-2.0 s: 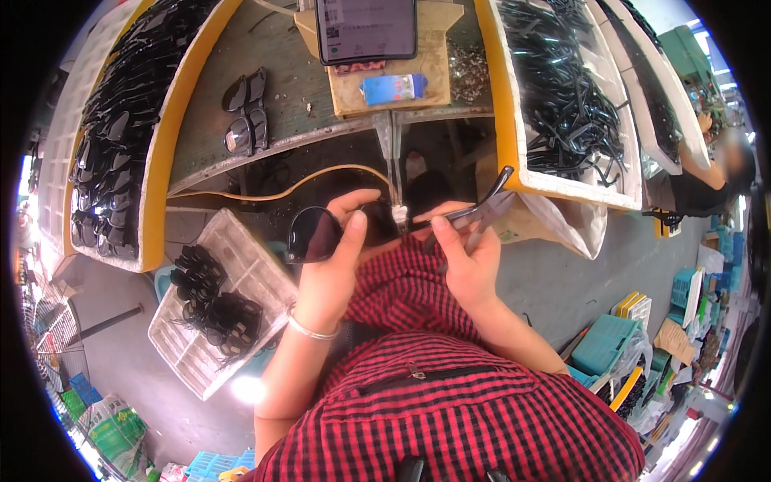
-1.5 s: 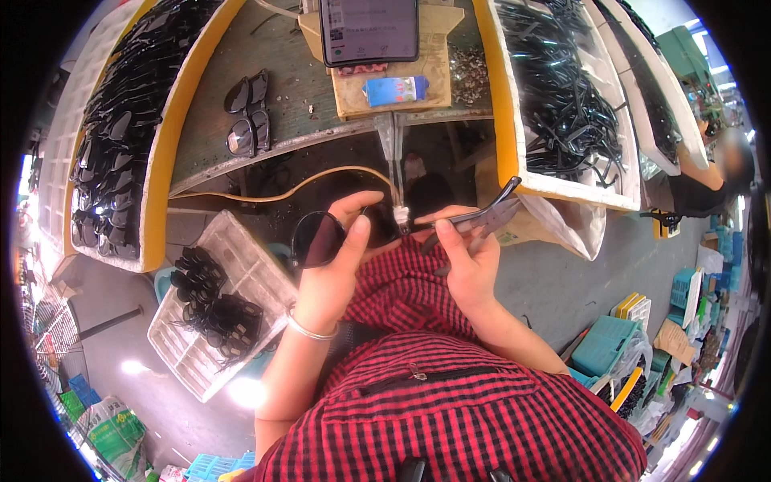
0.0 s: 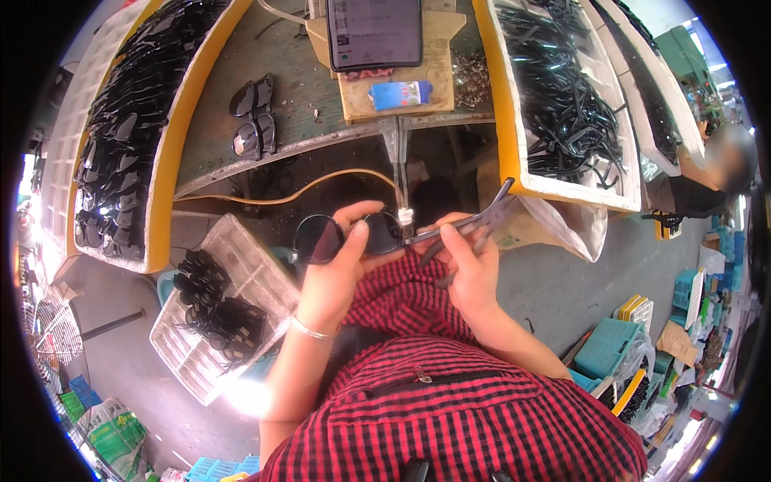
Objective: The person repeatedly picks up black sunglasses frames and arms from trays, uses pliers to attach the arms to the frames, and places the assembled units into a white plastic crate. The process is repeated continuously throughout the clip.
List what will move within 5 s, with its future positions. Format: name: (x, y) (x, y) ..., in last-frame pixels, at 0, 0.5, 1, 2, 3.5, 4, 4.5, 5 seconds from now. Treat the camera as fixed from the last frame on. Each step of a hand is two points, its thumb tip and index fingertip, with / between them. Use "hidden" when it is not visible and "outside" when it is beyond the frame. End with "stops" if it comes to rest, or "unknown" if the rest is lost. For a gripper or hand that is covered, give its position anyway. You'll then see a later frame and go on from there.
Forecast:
metal pliers: (482, 227) (547, 232) (605, 173) (482, 230) (536, 175) (581, 200) (576, 212) (571, 235)
black sunglasses frame: (347, 236) (328, 294) (217, 244) (304, 220) (242, 124) (230, 130) stops
black sunglasses arm: (470, 219) (524, 223) (587, 144) hidden hidden hidden hidden hidden
left hand: (361, 222)/(379, 206) (327, 289)/(340, 229) (189, 227)/(213, 165) (334, 183)/(368, 144) (257, 107)/(230, 121) (250, 327)/(240, 327) (231, 304)/(231, 311) (192, 318)/(198, 306)
right hand: (448, 230)/(442, 220) (489, 247)/(476, 231) (602, 149)/(588, 143) (518, 241)/(513, 192) (516, 198)/(525, 148) (575, 193)/(573, 162) (561, 218)/(561, 183) (555, 253)/(545, 219)

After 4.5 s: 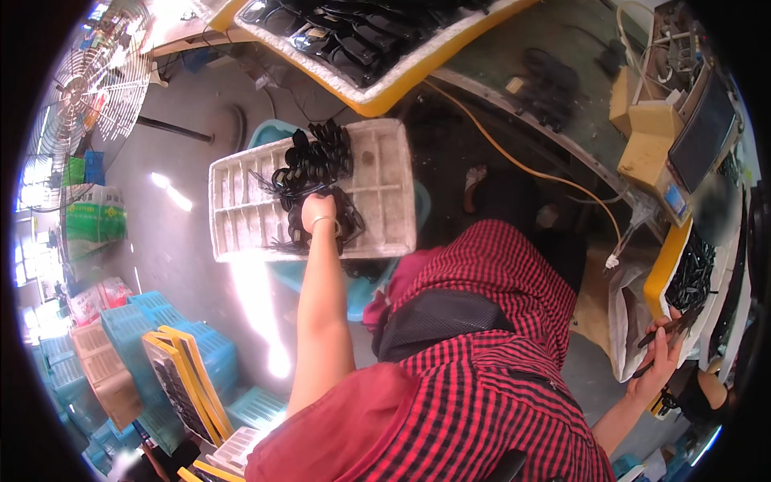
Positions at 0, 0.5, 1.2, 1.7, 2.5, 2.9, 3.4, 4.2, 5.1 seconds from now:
metal pliers: (669, 334) (666, 345) (612, 337) (624, 282) (630, 302) (630, 305) (631, 306) (624, 303) (696, 309)
black sunglasses frame: (316, 217) (352, 216) (522, 283) (535, 229) (540, 229) (536, 233) (537, 232) (534, 229) (521, 210)
black sunglasses arm: hidden (396, 260) (618, 320) (620, 275) (626, 290) (627, 293) (627, 293) (623, 291) (700, 283)
left hand: (331, 197)/(324, 202) (338, 187)/(350, 180) (599, 309)/(600, 276) (581, 228)/(583, 236) (600, 231)/(601, 238) (590, 235)/(593, 239) (597, 234)/(601, 238) (590, 230)/(593, 235) (609, 213)/(623, 207)
right hand: (661, 332)/(672, 310) (654, 349)/(660, 325) (599, 316)/(601, 315) (608, 273)/(606, 268) (614, 282)/(614, 275) (613, 285)/(614, 276) (614, 285)/(614, 277) (610, 284)/(610, 275) (705, 296)/(697, 286)

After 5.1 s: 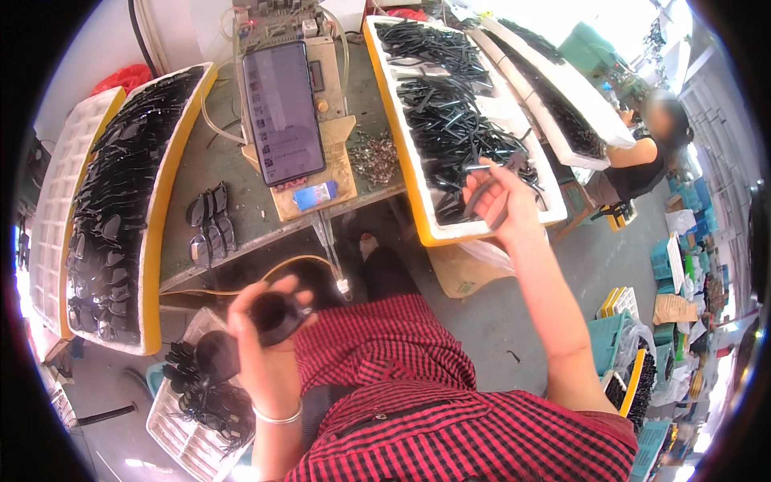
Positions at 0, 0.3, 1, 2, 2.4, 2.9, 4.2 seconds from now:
metal pliers: (500, 187) (460, 263) (405, 319) (448, 253) (479, 244) (477, 259) (392, 305)
black sunglasses frame: (247, 335) (259, 343) (252, 332) (182, 241) stops
black sunglasses frame: hidden hidden hidden hidden hidden (236, 397) (312, 340)
left hand: (231, 315)/(257, 283) (253, 310)/(292, 301) (246, 299)/(290, 294) (200, 223)/(184, 239) (236, 397)/(232, 397) (238, 380)/(246, 387) (323, 325)/(328, 308)
right hand: (495, 168)/(479, 173) (442, 289)/(434, 246) (403, 332)/(391, 294) (439, 268)/(438, 231) (465, 256)/(460, 226) (466, 273)/(462, 240) (369, 312)/(369, 310)

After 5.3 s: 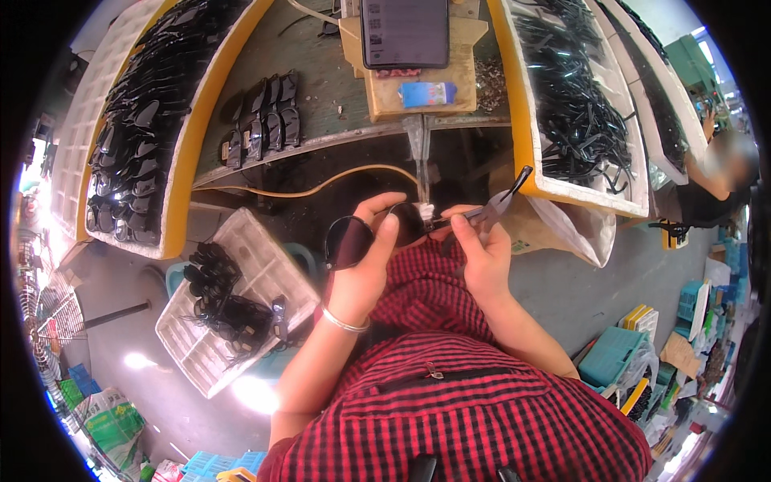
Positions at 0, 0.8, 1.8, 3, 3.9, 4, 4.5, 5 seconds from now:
metal pliers: (488, 217) (486, 217) (469, 227) (448, 296) (488, 284) (548, 203) (559, 103) (538, 227)
black sunglasses frame: (376, 234) (374, 233) (351, 263) (300, 289) (305, 270) (279, 265) (193, 157) (235, 121)
black sunglasses arm: (484, 208) (483, 210) (447, 239) hidden hidden hidden hidden hidden
left hand: (391, 216)/(401, 197) (389, 217)/(398, 200) (362, 245)/(379, 225) (305, 242)/(362, 246) (309, 223)/(359, 233) (287, 222)/(326, 234) (222, 140)/(218, 157) (273, 101)/(221, 108)
right hand: (456, 218)/(448, 213) (457, 219)/(447, 214) (443, 240)/(431, 239) (476, 293)/(460, 252) (484, 295)/(480, 255) (533, 214)/(537, 178) (554, 117)/(555, 85) (522, 242)/(528, 209)

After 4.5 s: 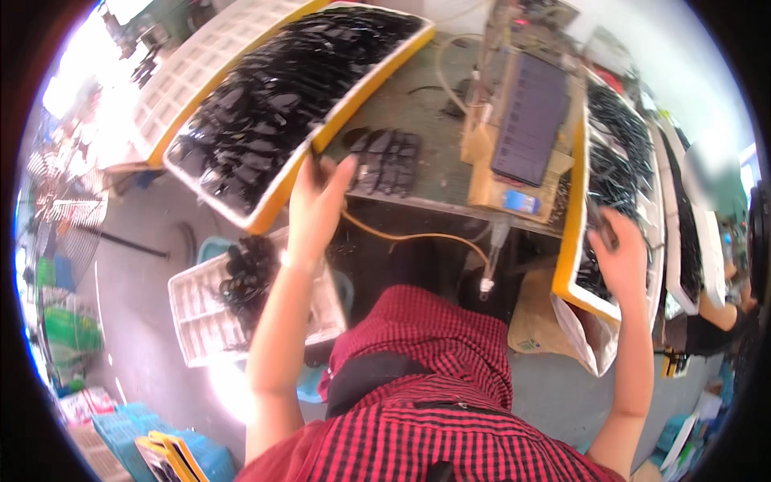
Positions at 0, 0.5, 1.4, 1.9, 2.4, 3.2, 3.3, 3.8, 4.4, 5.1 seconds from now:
metal pliers: (600, 225) (559, 317) (566, 312) (575, 317) (571, 322) (573, 335) (575, 333) (573, 338) (587, 364) (579, 363)
black sunglasses frame: (317, 166) (346, 151) (346, 134) (198, 129) hidden hidden hidden hidden hidden hidden
stack of black sunglasses fronts: (399, 164) (399, 164) (354, 135) (204, 125) (204, 92) (220, 101) (218, 103) hidden hidden hidden
left hand: (349, 166)/(336, 177) (385, 150)/(337, 133) (367, 141)/(350, 119) (204, 154)/(211, 114) (204, 94)/(224, 71) (224, 95)/(242, 71) (224, 92)/(237, 74) (180, 138)/(186, 125) (201, 112)/(206, 98) (231, 72)/(223, 84)
right hand: (594, 235)/(601, 210) (544, 326)/(555, 302) (546, 321)/(552, 305) (557, 327)/(563, 311) (553, 331)/(561, 316) (558, 339)/(566, 325) (560, 338)/(567, 325) (559, 339)/(565, 327) (576, 357)/(586, 350) (568, 369)/(583, 354)

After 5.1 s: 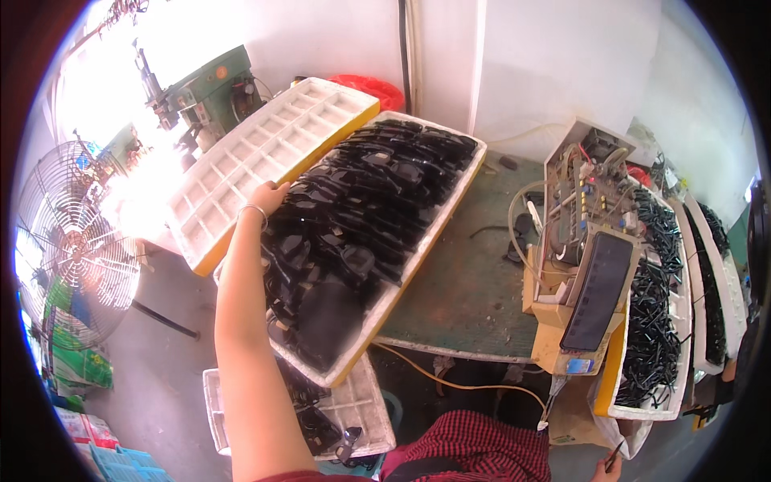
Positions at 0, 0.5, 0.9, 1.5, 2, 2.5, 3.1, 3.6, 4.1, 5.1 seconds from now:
metal pliers: (612, 458) (611, 460) (613, 456) (594, 469) outside outside (553, 458) (569, 434) (569, 436) (577, 433)
black sunglasses frame: (348, 443) (348, 443) (348, 443) (348, 443) (351, 433) (382, 461) (494, 447) (501, 425) stops
left hand: (292, 184)/(281, 193) (300, 199)/(291, 186) (289, 216)/(281, 188) (273, 444)/(273, 443) (354, 431)/(351, 429) (385, 454)/(376, 423) (507, 439)/(515, 432) (516, 417)/(524, 408) (523, 415)/(529, 403) (520, 414)/(530, 404)
right hand: (602, 465)/(616, 450) (602, 465)/(617, 449) (605, 456)/(618, 443) (606, 455)/(604, 449) outside/(559, 480) outside/(510, 479) (543, 455)/(541, 445) (558, 427)/(554, 422) (565, 425)/(559, 420) (565, 427)/(560, 421)

